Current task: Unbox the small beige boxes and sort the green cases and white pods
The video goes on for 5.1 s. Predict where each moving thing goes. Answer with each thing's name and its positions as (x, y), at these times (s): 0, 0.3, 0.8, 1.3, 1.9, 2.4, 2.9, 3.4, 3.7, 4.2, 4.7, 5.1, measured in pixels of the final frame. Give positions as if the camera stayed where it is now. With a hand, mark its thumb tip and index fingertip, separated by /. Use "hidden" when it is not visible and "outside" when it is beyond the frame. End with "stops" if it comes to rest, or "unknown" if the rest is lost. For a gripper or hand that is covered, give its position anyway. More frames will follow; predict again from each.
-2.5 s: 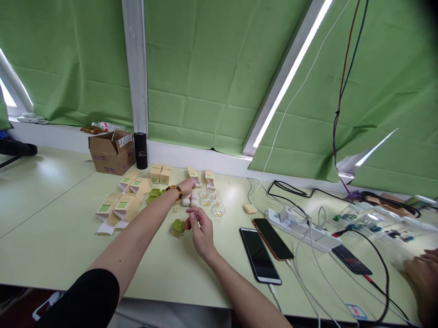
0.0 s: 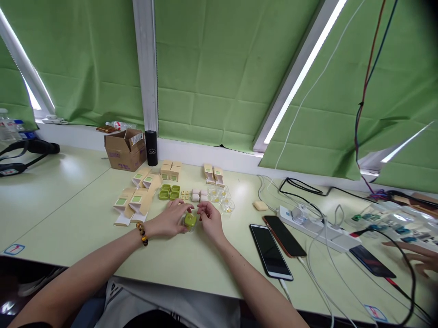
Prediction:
green case cap: (190, 219) (191, 212) (190, 205) (194, 203) (190, 212) (192, 209) (191, 211) (200, 208) (207, 206) (210, 206) (206, 206) (193, 215)
clear plastic case shell: (190, 225) (191, 218) (189, 211) (199, 207) (197, 212) (190, 211) (184, 211) (186, 209) (185, 204) (181, 201) hidden hidden
white pod: hidden hidden hidden hidden hidden hidden hidden (195, 210) (201, 207) (204, 208) (201, 209) (188, 218)
small yellow ring pin: (191, 214) (191, 206) (191, 198) (190, 198) (185, 216) (194, 210) (196, 212) hidden hidden hidden hidden hidden
left hand: (187, 229)/(195, 212) (191, 220)/(191, 206) (188, 208)/(190, 199) (189, 212)/(191, 202) (195, 225)/(192, 203) (192, 216)/(189, 202) (192, 217)/(187, 208) (191, 215)/(184, 205) (186, 209)/(182, 195) (176, 196)/(178, 202) (199, 237)/(191, 216) (192, 223)/(197, 205)
right hand: (201, 211)/(198, 207) (201, 209)/(199, 205) (199, 210)/(194, 205) (194, 212)/(206, 200) (197, 219)/(195, 205) (192, 216)/(195, 200) (196, 210)/(196, 213) (206, 202)/(207, 207) (211, 201)/(212, 205) (214, 201)/(214, 205) (212, 202)/(212, 206) (199, 206)/(199, 210)

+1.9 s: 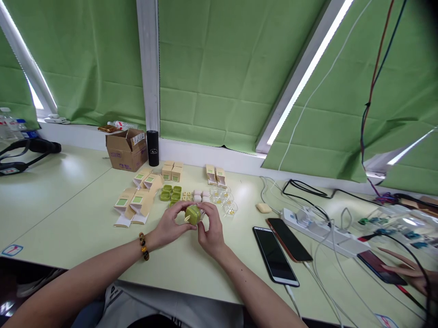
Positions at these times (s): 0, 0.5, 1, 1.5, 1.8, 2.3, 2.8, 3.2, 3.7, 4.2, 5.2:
green case cap: (193, 214) (194, 211) (193, 214) (203, 210) (210, 208) (213, 208) (210, 208) (195, 217) (176, 192) (177, 194) (179, 195)
clear plastic case shell: (200, 214) (193, 213) (186, 213) (188, 211) (187, 206) (184, 202) hidden hidden hidden hidden (215, 208)
white pod: hidden hidden hidden (198, 212) (204, 209) (206, 210) (203, 211) (191, 220) (176, 198) (177, 199) (179, 201)
small yellow ring pin: (188, 218) (197, 212) (198, 214) hidden hidden hidden hidden hidden hidden hidden hidden
left hand: (198, 227)/(194, 205) (195, 219)/(191, 204) (194, 220)/(189, 210) (193, 217)/(187, 206) (188, 210)/(185, 196) (179, 197)/(180, 204) (201, 240)/(193, 218) (195, 225)/(200, 206) (179, 197)/(176, 188) (181, 199)/(177, 189) (182, 201)/(179, 190)
right hand: (200, 221)/(198, 207) (194, 219)/(198, 201) (198, 212)/(199, 215) (209, 204)/(210, 209) (214, 203)/(215, 207) (217, 203)/(217, 207) (215, 204)/(215, 208) (201, 208)/(202, 212) (178, 237)/(181, 225) (203, 221)/(198, 220) (226, 213)/(220, 210)

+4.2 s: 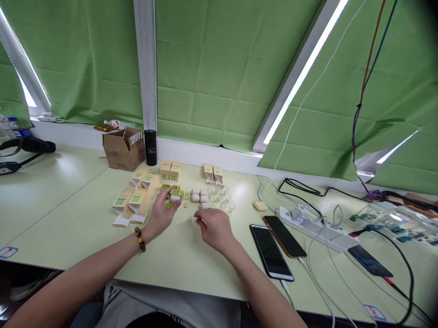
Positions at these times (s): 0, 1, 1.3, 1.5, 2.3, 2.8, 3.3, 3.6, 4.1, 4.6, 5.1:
green case cap: (176, 193) (178, 194) (178, 195) (180, 196) (186, 211) (190, 209) (191, 207) (192, 209) (189, 210) stops
white pod: (175, 199) (177, 200) (177, 200) (178, 201) (191, 213) (194, 212) (191, 208) (186, 206) (193, 214) stops
left hand: (179, 198)/(176, 188) (180, 200)/(177, 190) (180, 200)/(177, 190) (182, 201)/(180, 191) (193, 219)/(189, 205) (188, 212)/(191, 204) (186, 208)/(189, 200) (185, 204)/(192, 203) (188, 211)/(192, 206) (185, 211)/(190, 208) (185, 212)/(188, 210)
right hand: (201, 219)/(196, 219) (224, 212)/(217, 209) (223, 204)/(220, 200) (212, 208)/(209, 204) (192, 219)/(190, 207) (192, 218)/(192, 205) (192, 218)/(197, 200) (192, 217)/(197, 202) (192, 217)/(191, 205) stops

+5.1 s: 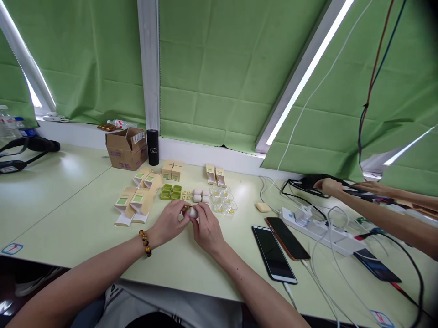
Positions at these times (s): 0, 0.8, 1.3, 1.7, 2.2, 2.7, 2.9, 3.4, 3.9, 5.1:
green case cap: (190, 210) (190, 207) (194, 212) (194, 210) (194, 211) (195, 211) (195, 211) (199, 205) (191, 213) (183, 240)
white pod: (193, 212) (196, 208) (191, 211) (192, 211) (193, 214) (193, 213) (190, 211) (179, 196) (174, 192) (198, 206)
left hand: (186, 212)/(190, 210) (192, 212)/(192, 202) (190, 215)/(196, 203) (190, 216)/(198, 205) (192, 218)/(199, 208) (191, 217)/(199, 209) (188, 215)/(194, 206) (179, 197)/(182, 192) (171, 187)/(175, 191) (203, 210)/(199, 208)
right hand: (193, 216)/(191, 208) (195, 215)/(197, 201) (192, 217)/(193, 203) (197, 213)/(193, 202) (198, 214)/(192, 204) (198, 211)/(191, 203) (193, 217)/(191, 202) (200, 211)/(201, 199) (192, 219)/(193, 207) (185, 251)/(182, 231)

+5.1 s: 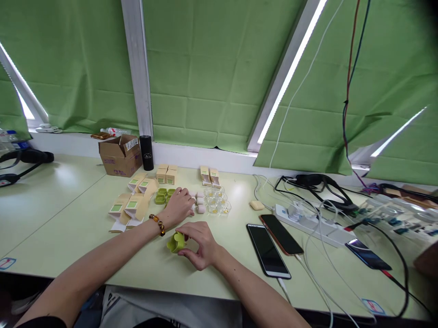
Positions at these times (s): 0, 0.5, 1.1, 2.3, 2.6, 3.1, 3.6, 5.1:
green case cap: (176, 242) (176, 241) (179, 235) (188, 213) (185, 205) (188, 211) (189, 212) (186, 215)
left hand: (197, 212)/(193, 210) (198, 212)/(194, 210) (192, 208)/(191, 204) (180, 217)/(183, 213) (180, 213)/(181, 209) (186, 215)/(189, 223) (183, 215)/(185, 210) (184, 218)/(188, 203)
right hand: (178, 253)/(175, 233) (178, 253)/(175, 233) (181, 245)/(178, 227) (187, 221)/(193, 208) (189, 223)/(192, 206) (188, 220)/(192, 207) (189, 218)/(191, 209) (192, 220)/(188, 207)

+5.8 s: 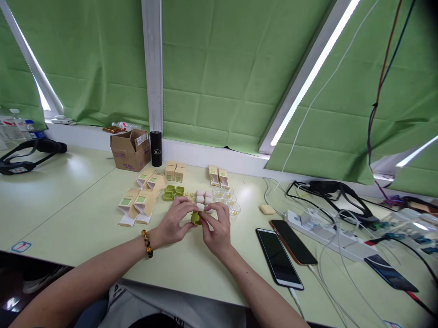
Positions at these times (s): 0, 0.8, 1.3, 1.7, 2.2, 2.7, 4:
green case cap: (196, 218) (196, 217) (195, 214) (186, 200) (169, 196) stops
small yellow ring pin: hidden hidden hidden (200, 212) (194, 206) (187, 205) (191, 206)
left hand: (195, 222)/(199, 212) (192, 219)/(199, 210) (190, 216)/(197, 207) (186, 205)/(186, 194) (179, 194)/(177, 192) (176, 191)/(176, 189) (170, 197)/(168, 198)
right hand: (205, 217)/(197, 214) (204, 216)/(199, 217) (206, 217)/(200, 217) (208, 218)/(203, 218) (201, 208)/(196, 210) (190, 205)/(187, 207) (183, 233)/(181, 237)

